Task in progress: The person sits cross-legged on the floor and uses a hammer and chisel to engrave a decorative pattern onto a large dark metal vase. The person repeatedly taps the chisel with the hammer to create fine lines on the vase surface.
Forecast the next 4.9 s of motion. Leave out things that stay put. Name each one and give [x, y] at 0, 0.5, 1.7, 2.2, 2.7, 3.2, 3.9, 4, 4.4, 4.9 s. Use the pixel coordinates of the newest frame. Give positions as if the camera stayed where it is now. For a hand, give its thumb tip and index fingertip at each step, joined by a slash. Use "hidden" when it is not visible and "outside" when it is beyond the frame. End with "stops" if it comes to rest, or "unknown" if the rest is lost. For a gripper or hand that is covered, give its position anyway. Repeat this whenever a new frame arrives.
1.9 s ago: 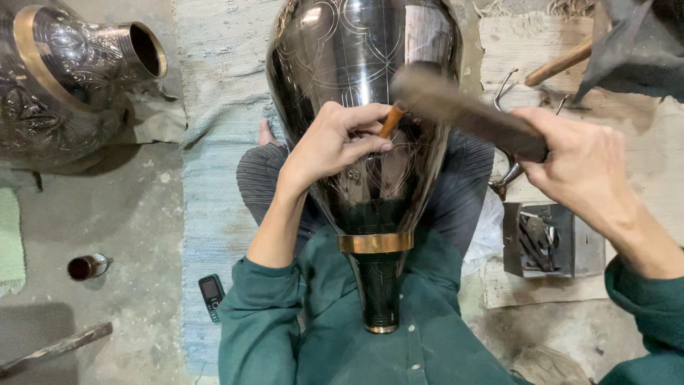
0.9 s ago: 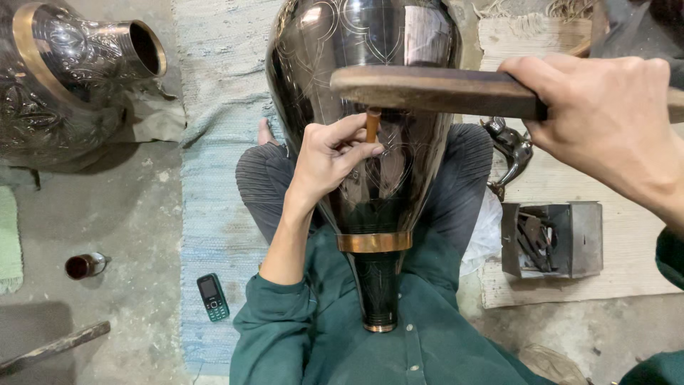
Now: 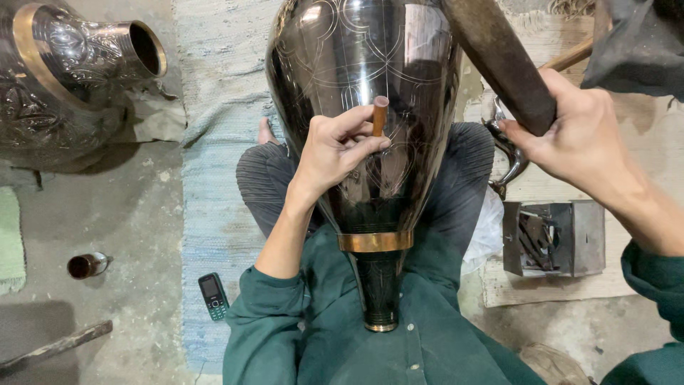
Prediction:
small orange-handled chisel: [379, 119] [408, 135] [365, 121] [368, 124] [386, 129] [407, 140] [410, 145] [414, 147] [415, 157] [392, 134]
flat dark wooden mallet stick: [508, 64] [496, 132] [493, 140] [485, 89] [486, 122] [492, 160] [467, 179] [473, 179] [481, 178] [482, 137]
left hand: [386, 141]/[384, 102] [398, 155]/[415, 124] [379, 139]/[366, 103] [378, 140]/[367, 105] [389, 146]/[384, 104] [401, 158]/[418, 119] [400, 162]/[426, 131] [401, 165]/[428, 135] [404, 169]/[430, 147] [391, 152]/[398, 113]
right hand: [504, 123]/[518, 88] [518, 166]/[527, 143] [523, 165]/[520, 139] [541, 118]/[529, 78] [543, 146]/[529, 113] [523, 187]/[525, 160] [483, 207]/[491, 182] [487, 205]/[495, 183] [501, 190]/[508, 178] [525, 156]/[516, 133]

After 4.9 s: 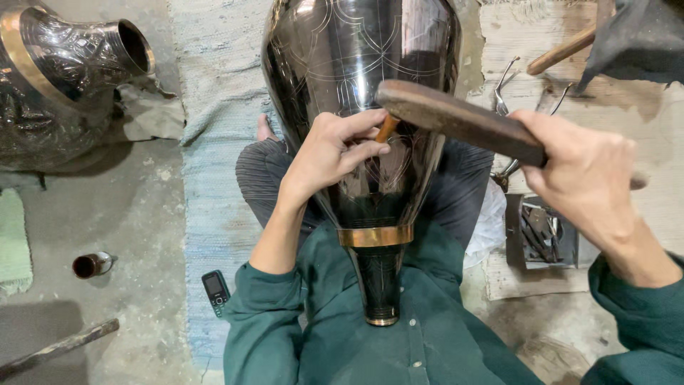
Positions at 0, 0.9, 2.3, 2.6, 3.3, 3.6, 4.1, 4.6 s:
small orange-handled chisel: [387, 128] [360, 115] [360, 128] [371, 128] [405, 137] [414, 157] [411, 140] [415, 151]
flat dark wooden mallet stick: [481, 128] [465, 73] [472, 81] [478, 75] [536, 128] [484, 175] [471, 169] [485, 167]
left hand: [386, 147]/[393, 106] [372, 130]/[357, 99] [374, 142]/[361, 110] [381, 145]/[369, 115] [398, 161]/[414, 125] [403, 172]/[429, 146] [403, 158]/[425, 125] [403, 167]/[427, 141]
right hand: [527, 147]/[516, 123] [530, 90]/[512, 49] [530, 102]/[520, 68] [516, 105]/[513, 65] [517, 169]/[537, 146] [501, 185]/[510, 173] [491, 197]/[498, 172] [498, 184]/[511, 171]

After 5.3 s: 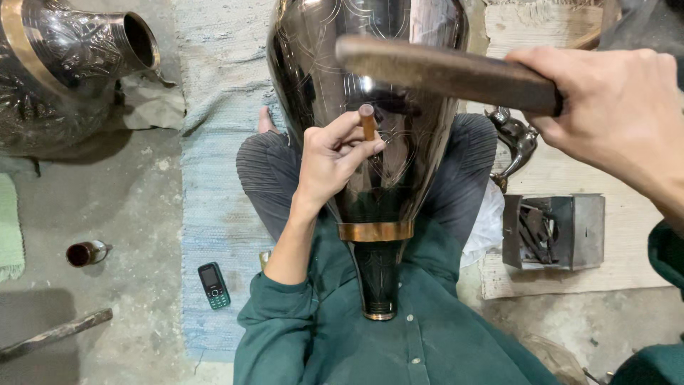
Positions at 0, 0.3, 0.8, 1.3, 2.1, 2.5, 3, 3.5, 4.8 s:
small orange-handled chisel: [369, 125] [353, 135] [366, 115] [370, 123] [368, 131] [381, 131] [410, 135] [423, 159] [384, 129]
flat dark wooden mallet stick: [470, 78] [446, 91] [483, 80] [477, 84] [475, 57] [490, 100] [510, 140] [490, 183] [474, 100]
left hand: [378, 143]/[374, 116] [371, 144]/[360, 131] [379, 135]/[372, 105] [380, 137]/[371, 118] [383, 146]/[371, 119] [389, 148]/[378, 120] [403, 160]/[418, 121] [410, 171]/[440, 147] [389, 148]/[385, 114]
right hand: [525, 96]/[507, 60] [519, 89]/[496, 57] [538, 85]/[531, 58] [537, 87]/[519, 54] [515, 97]/[515, 55] [541, 105]/[528, 71] [530, 166]/[539, 140] [504, 196]/[514, 181] [524, 134]/[511, 89]

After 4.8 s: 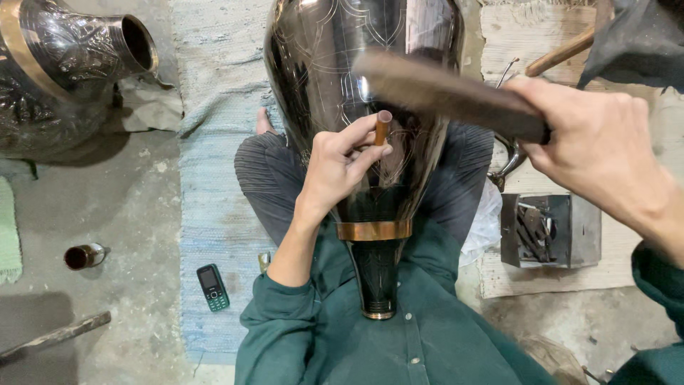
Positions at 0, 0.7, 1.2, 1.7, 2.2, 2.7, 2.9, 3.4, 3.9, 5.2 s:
small orange-handled chisel: [382, 130] [365, 126] [360, 134] [365, 142] [388, 143] [420, 159] [423, 166] [419, 152] [403, 141] [362, 139]
flat dark wooden mallet stick: [470, 102] [465, 80] [473, 89] [478, 103] [489, 128] [527, 179] [501, 198] [498, 176] [495, 134] [453, 93]
left hand: [387, 150]/[382, 116] [377, 141]/[365, 111] [377, 147]/[364, 121] [380, 153]/[365, 130] [396, 159]/[388, 127] [409, 176]/[432, 152] [410, 180]/[436, 160] [406, 168]/[430, 142] [401, 160]/[411, 129] [377, 149]/[368, 138]
right hand: [520, 134]/[506, 90] [528, 103]/[513, 59] [539, 106]/[527, 75] [547, 118]/[523, 76] [543, 153]/[529, 110] [501, 198]/[524, 182] [494, 208]/[512, 189] [487, 202]/[506, 181] [522, 159]/[529, 133] [512, 114]/[502, 80]

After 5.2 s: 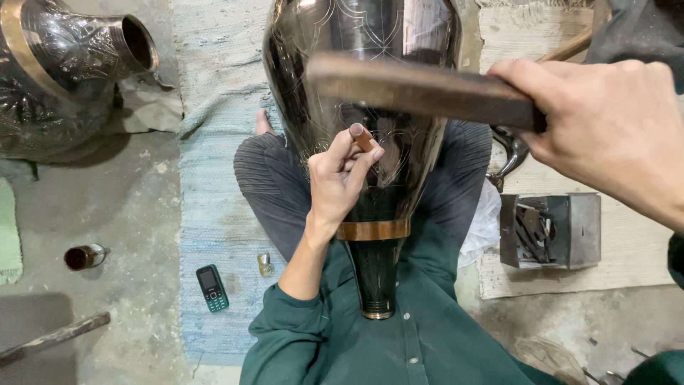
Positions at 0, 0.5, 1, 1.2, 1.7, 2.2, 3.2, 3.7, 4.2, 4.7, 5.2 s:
small orange-handled chisel: [363, 140] [366, 151] [369, 151] [369, 150] [373, 149] [351, 130] [403, 105] [422, 122] [430, 130] [433, 126] [419, 112]
flat dark wooden mallet stick: [454, 94] [473, 106] [454, 114] [454, 119] [453, 78] [476, 112] [523, 72] [504, 140] [489, 174] [520, 157] [500, 132]
left hand: [378, 150]/[369, 138] [380, 156]/[368, 143] [383, 158]/[374, 140] [383, 158]/[372, 138] [386, 160]/[374, 143] [376, 141]/[364, 125] [406, 131]/[409, 91] [414, 146]/[436, 106] [415, 151]/[444, 123] [417, 146]/[443, 123] [413, 138]/[430, 103]
right hand: [513, 115]/[504, 81] [534, 124]/[512, 84] [523, 120]/[501, 82] [506, 118]/[491, 84] [500, 117]/[495, 77] [538, 138]/[522, 99] [530, 123]/[544, 77] [516, 174]/[527, 147] [485, 196]/[505, 175] [490, 182]/[518, 159] [517, 160]/[529, 131]

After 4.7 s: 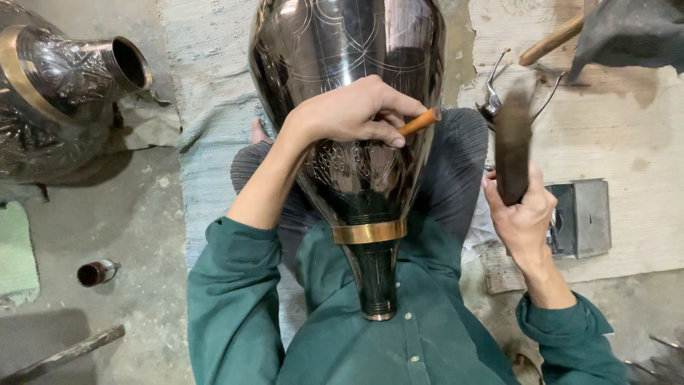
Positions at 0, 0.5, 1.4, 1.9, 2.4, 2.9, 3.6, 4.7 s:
small orange-handled chisel: [418, 123] [402, 109] [350, 113] [369, 103] [370, 100] [378, 102] [363, 117] [381, 111]
flat dark wooden mallet stick: [513, 148] [488, 124] [458, 81] [482, 49] [482, 78] [484, 47] [450, 45] [486, 79]
left hand: [403, 144]/[428, 119] [398, 136]/[412, 100] [369, 128]/[356, 103] [381, 124]/[373, 86] [381, 122]/[376, 89] [384, 127]/[377, 90] [377, 132]/[365, 110] [392, 133]/[384, 90]
right hand: [484, 175]/[511, 149] [509, 151]/[518, 120] [525, 91]/[495, 48] [500, 96]/[502, 37] [526, 116]/[516, 69] [500, 101]/[507, 42] [511, 80]/[489, 39] [524, 101]/[514, 63]

